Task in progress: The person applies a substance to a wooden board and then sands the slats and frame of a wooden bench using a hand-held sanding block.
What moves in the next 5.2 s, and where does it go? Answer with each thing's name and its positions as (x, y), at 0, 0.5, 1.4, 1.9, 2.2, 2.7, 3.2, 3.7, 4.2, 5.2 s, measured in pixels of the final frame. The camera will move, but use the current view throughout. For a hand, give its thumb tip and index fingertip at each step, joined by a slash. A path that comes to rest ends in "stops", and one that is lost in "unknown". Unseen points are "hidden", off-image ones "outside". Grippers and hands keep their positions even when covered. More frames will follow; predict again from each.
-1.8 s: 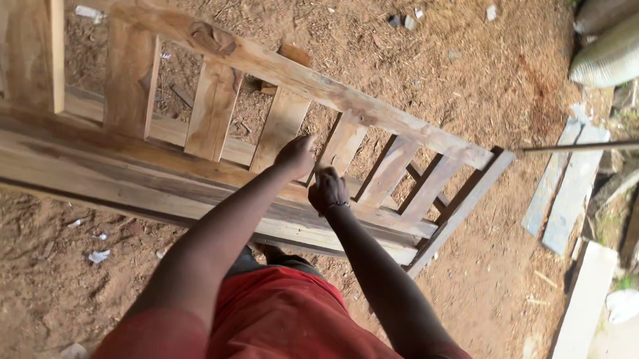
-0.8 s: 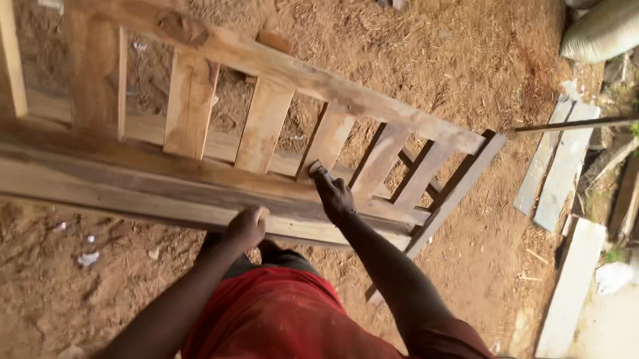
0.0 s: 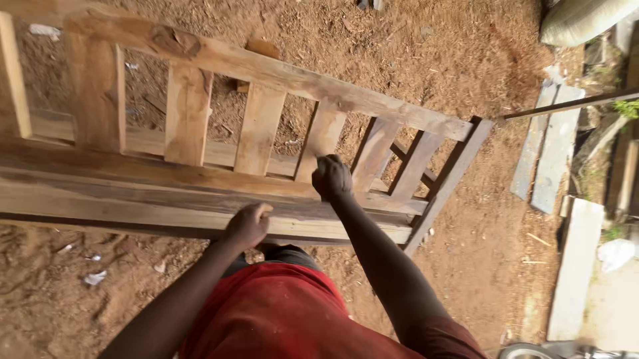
small flat metal putty scraper: (321, 160) (327, 151) (325, 160) (300, 157) (274, 105) (262, 85) (251, 73) (278, 81) (315, 89) (260, 79)
left hand: (268, 216)/(269, 208) (263, 219)/(261, 210) (259, 202)/(259, 195) (251, 196)/(247, 191) (234, 189)/(229, 183) (213, 180)/(214, 174) (202, 172)/(203, 165) (194, 169)/(195, 162) (202, 165)/(203, 159) (170, 177)/(171, 175)
right hand: (319, 176)/(316, 168) (330, 173)/(323, 154) (320, 165)/(323, 156) (295, 159)/(291, 154) (273, 121)/(270, 96) (261, 99)/(263, 88) (244, 82)/(248, 71) (275, 97)/(276, 81) (310, 85)/(310, 88) (256, 74)/(259, 88)

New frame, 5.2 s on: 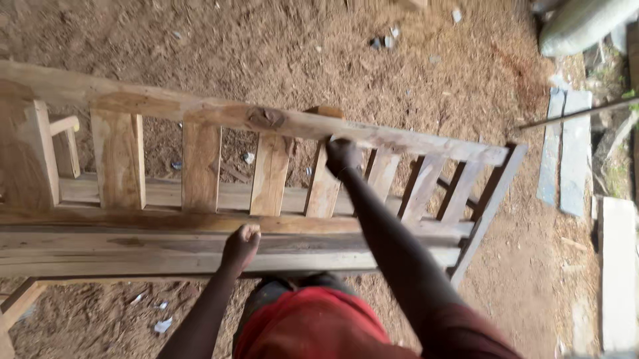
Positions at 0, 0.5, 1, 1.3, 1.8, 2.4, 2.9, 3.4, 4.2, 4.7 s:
small flat metal putty scraper: (332, 143) (339, 151) (333, 147) (326, 158) (332, 155) (343, 166) (312, 149) (315, 143) (290, 143) (260, 123)
left hand: (260, 233)/(258, 230) (267, 261)/(264, 253) (267, 272)/(259, 263) (271, 255)/(267, 246) (261, 235)/(259, 230) (299, 228)/(295, 222) (279, 180)/(279, 172) (249, 169)/(250, 166) (254, 184)/(253, 176) (249, 207)/(251, 203)
right hand: (329, 140)/(330, 150) (344, 170)/(335, 155) (329, 156)/(331, 148) (326, 161)/(326, 155) (328, 162)/(327, 152) (345, 170)/(343, 160) (317, 141)/(315, 144) (309, 150)/(312, 136) (285, 148)/(288, 133) (288, 146)/(260, 126)

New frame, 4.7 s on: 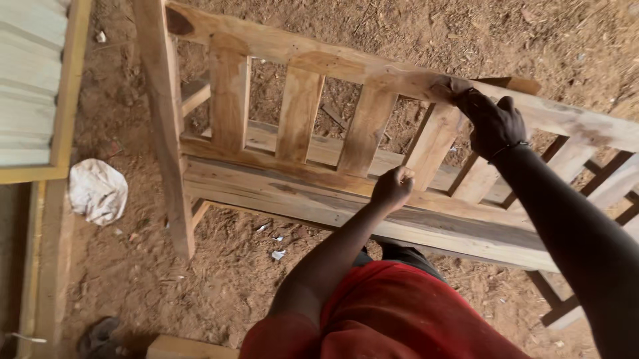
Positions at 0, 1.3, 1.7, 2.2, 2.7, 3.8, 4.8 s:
small flat metal putty scraper: (457, 93) (518, 157) (473, 244) (463, 263) (468, 228) (492, 192) (471, 213)
left hand: (411, 177)/(410, 173) (355, 262)/(348, 262) (362, 289)/(359, 283) (354, 326)/(347, 325) (339, 328)/(332, 327) (313, 247)/(308, 239) (334, 247)/(328, 245)
right hand: (484, 123)/(456, 96) (520, 178)/(519, 155) (477, 251)/(467, 236) (460, 269)/(451, 257) (477, 239)/(463, 224) (491, 203)/(486, 185) (470, 223)/(465, 207)

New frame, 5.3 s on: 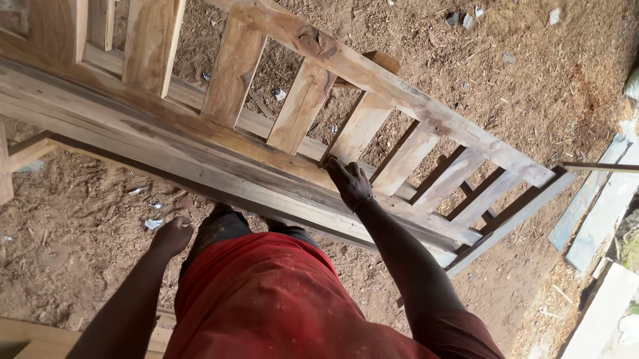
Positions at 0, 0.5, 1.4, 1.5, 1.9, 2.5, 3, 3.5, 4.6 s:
small flat metal putty scraper: (332, 164) (338, 163) (334, 176) (332, 179) (339, 183) (327, 174) (324, 193) (345, 192) (342, 182)
left hand: (193, 227)/(188, 221) (185, 199)/(178, 192) (172, 198)/(166, 190) (176, 199)/(171, 190) (190, 181)/(188, 173) (180, 178)/(176, 170) (268, 179)/(279, 166) (303, 185)/(315, 175) (237, 183)/(239, 174)
right hand: (333, 175)/(328, 161) (337, 179)/(330, 162) (317, 188)/(335, 174) (313, 190)/(331, 175) (332, 185)/(339, 177) (323, 175)/(324, 170) (320, 193)/(326, 187) (339, 194)/(346, 184) (337, 191)/(342, 181)

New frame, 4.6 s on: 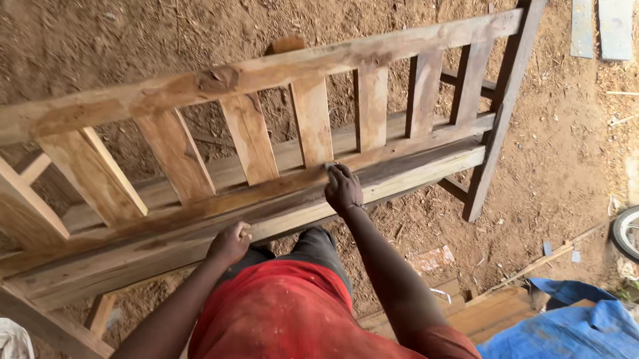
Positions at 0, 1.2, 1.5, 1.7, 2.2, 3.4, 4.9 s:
small flat metal putty scraper: (330, 172) (324, 156) (320, 148) (320, 137) (318, 149) (338, 219) outside
left hand: (250, 235)/(247, 226) (229, 245)/(223, 238) (220, 248)/(210, 236) (216, 244)/(208, 234) (225, 236)/(223, 230) (221, 250)/(220, 246) (478, 267)/(469, 258)
right hand: (331, 182)/(330, 170) (317, 151)/(324, 152) (310, 146)/(319, 146) (309, 142)/(322, 138) (313, 149)/(316, 140) (339, 214)/(332, 199) outside

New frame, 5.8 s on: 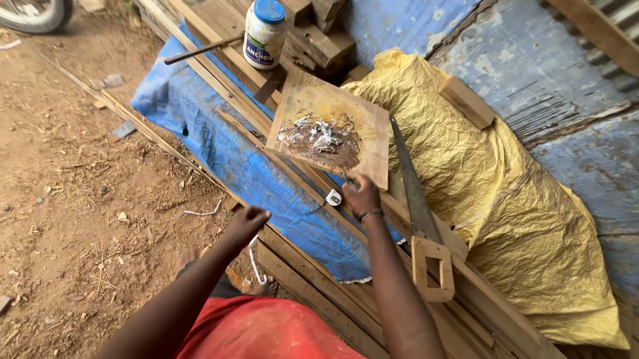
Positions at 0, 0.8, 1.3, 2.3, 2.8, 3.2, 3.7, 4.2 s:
small flat metal putty scraper: (348, 177) (296, 100) (286, 118) (323, 137) (335, 149) (326, 145) (325, 141) (332, 160)
left hand: (268, 214)/(263, 216) (271, 138)/(280, 136) (274, 141)/(282, 140) (282, 141)/(286, 146) (283, 142)/(286, 148) (283, 140)/(286, 148) (283, 163)/(286, 159) (283, 144)/(288, 150)
right hand: (345, 185)/(350, 176) (293, 100)/(294, 106) (287, 118)/(289, 122) (320, 142)/(322, 142) (339, 134)/(344, 132) (322, 150)/(328, 139) (313, 146)/(322, 146) (331, 161)/(339, 161)

